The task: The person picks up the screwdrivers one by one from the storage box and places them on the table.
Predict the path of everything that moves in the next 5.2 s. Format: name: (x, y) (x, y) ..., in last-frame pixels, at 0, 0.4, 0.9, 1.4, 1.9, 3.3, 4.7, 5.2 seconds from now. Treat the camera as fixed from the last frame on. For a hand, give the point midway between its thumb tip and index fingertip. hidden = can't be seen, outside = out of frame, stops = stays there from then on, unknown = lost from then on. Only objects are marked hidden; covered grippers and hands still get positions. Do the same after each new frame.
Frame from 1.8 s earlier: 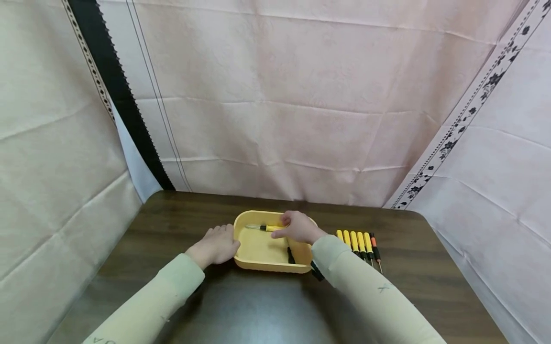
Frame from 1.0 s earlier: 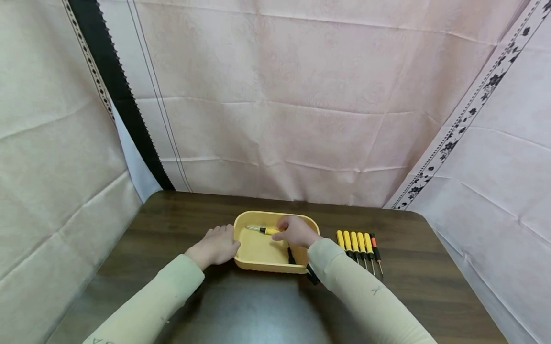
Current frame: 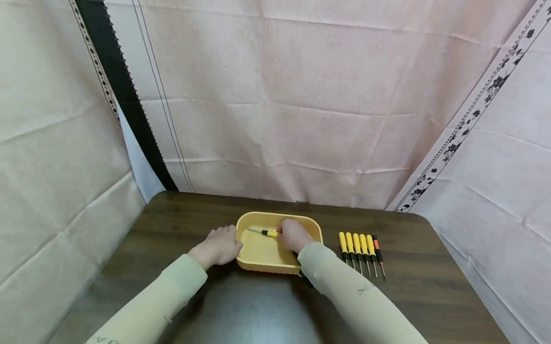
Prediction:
yellow-handled screwdriver: (269, 233) (276, 227) (307, 213) (351, 219) (381, 239) (386, 255) stops
right hand: (276, 237) (283, 235) (308, 221) (352, 227) (381, 246) (386, 262) (387, 265) (385, 239)

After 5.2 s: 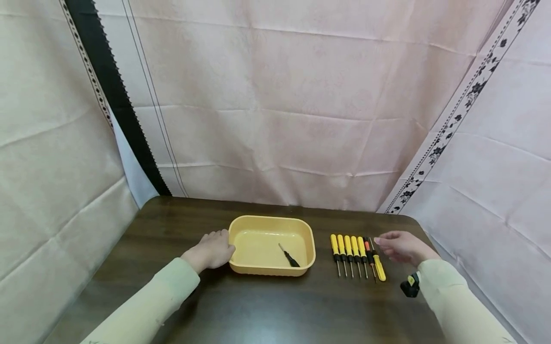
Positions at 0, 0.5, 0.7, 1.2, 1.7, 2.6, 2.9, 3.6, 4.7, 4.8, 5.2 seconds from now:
small black screwdriver: (288, 256) (288, 256) (288, 256) (288, 256) (288, 256) (288, 257) (286, 255) (292, 234) (383, 246) (384, 249) (385, 260)
right hand: (375, 240) (327, 223) (311, 225) (289, 235) (280, 247) (284, 251) (287, 258) (290, 237) (379, 246) (381, 249) (383, 259)

